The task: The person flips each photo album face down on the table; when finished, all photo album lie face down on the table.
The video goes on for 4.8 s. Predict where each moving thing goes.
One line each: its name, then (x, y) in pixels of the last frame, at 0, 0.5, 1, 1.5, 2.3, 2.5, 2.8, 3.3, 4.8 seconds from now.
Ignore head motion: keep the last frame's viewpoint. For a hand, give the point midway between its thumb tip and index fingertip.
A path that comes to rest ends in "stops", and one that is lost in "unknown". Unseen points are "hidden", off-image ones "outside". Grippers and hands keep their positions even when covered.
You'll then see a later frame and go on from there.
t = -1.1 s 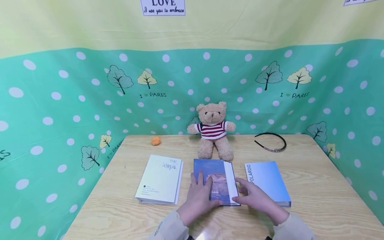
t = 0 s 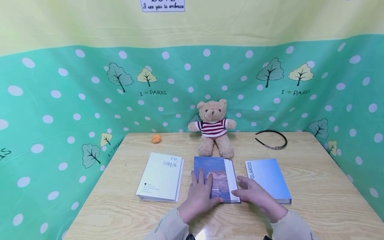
right hand: (233, 186) (232, 186) (233, 184) (233, 185) (233, 183) (234, 183) (234, 182) (235, 181) (235, 175)

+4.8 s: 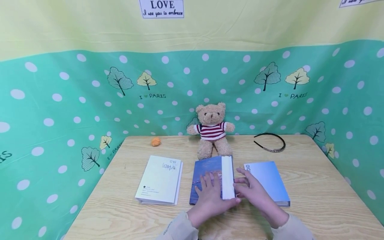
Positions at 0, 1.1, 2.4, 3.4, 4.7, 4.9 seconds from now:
dark blue photo album with seascape cover: (213, 180) (213, 179) (214, 176) (215, 173) (218, 175) (219, 175)
left hand: (225, 186) (226, 185) (224, 181) (220, 177) (209, 170) (209, 171)
right hand: (234, 177) (232, 177) (229, 175) (223, 179) (220, 184) (220, 185)

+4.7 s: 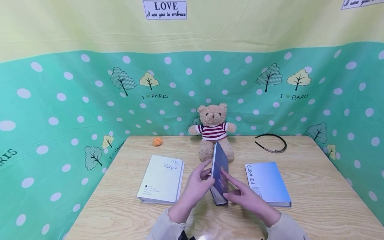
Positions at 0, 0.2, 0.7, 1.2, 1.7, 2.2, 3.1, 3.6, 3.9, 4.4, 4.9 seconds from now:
dark blue photo album with seascape cover: (220, 175) (220, 175) (220, 174) (219, 174) (217, 174) (215, 174) (213, 177) stops
left hand: (211, 170) (211, 170) (206, 169) (205, 171) (201, 173) (203, 174) (204, 183) (203, 185) (204, 186) (202, 187) (200, 188)
right hand: (221, 184) (221, 184) (221, 185) (221, 186) (222, 187) (222, 187) (224, 189) (224, 190) stops

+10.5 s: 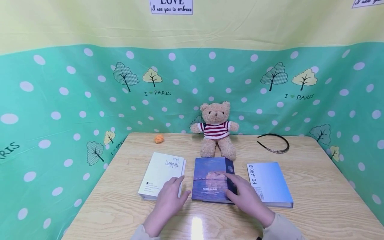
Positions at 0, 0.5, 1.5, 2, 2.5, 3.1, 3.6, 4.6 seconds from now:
left hand: (184, 185) (180, 185) (173, 185) (168, 183) (161, 181) (158, 181) (158, 183) (155, 184)
right hand: (222, 182) (220, 181) (215, 180) (212, 181) (208, 182) (202, 183) (195, 183) (187, 185)

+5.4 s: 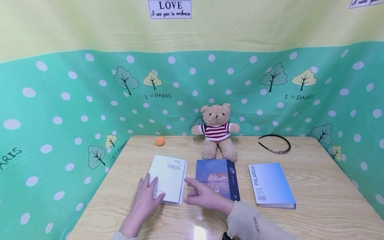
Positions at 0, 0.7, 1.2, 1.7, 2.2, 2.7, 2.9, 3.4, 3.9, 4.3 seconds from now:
right hand: (181, 191) (175, 198) (175, 199) (173, 201) (174, 199) (174, 199) (174, 199) (177, 199) (178, 196) (178, 201)

